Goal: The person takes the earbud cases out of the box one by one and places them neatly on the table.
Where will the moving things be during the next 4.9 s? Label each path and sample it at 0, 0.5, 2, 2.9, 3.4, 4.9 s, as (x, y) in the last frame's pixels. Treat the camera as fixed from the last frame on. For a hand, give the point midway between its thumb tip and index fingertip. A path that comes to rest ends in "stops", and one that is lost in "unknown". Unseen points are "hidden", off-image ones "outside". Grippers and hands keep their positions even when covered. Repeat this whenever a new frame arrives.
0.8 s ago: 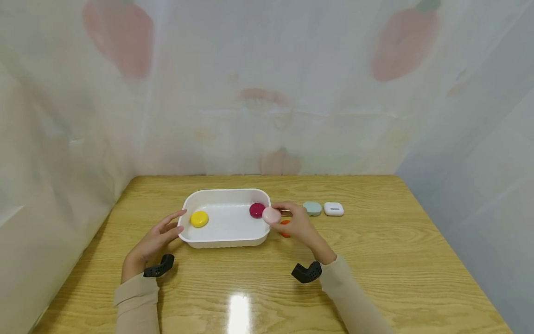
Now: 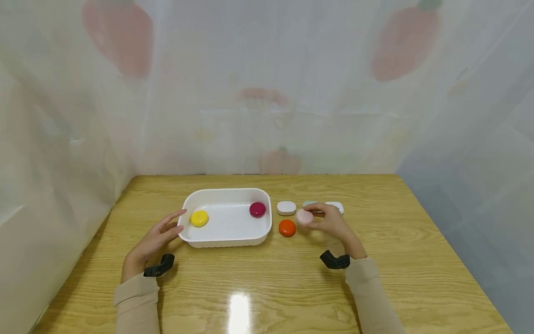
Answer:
round pale pink earbud case: (305, 217) (311, 224) stops
right hand: (304, 219) (310, 225) (306, 217) (256, 222) (235, 225) (200, 214)

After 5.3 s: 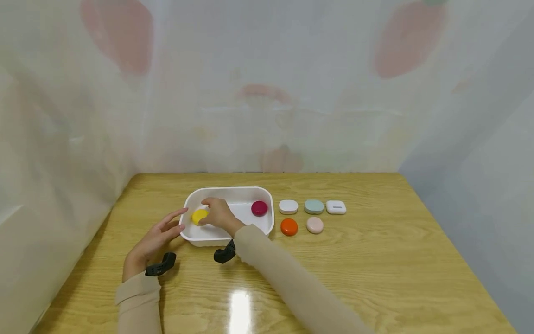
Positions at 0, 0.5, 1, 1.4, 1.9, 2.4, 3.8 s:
round yellow earbud case: (200, 216) (200, 216) (200, 217) (199, 217) (202, 211) (213, 210) (262, 214)
right hand: (197, 214) (196, 216) (196, 218) (194, 217) (199, 211) (210, 211) (261, 215)

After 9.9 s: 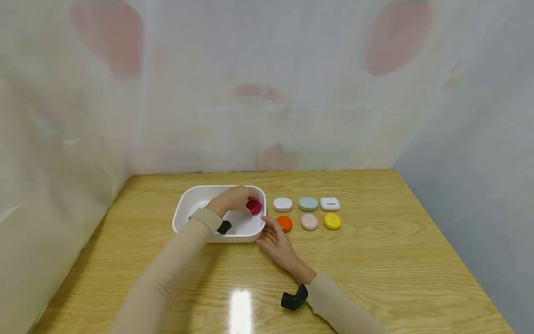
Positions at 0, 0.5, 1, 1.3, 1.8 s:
left hand: (254, 210) (253, 210) (252, 207) (252, 198) (253, 205)

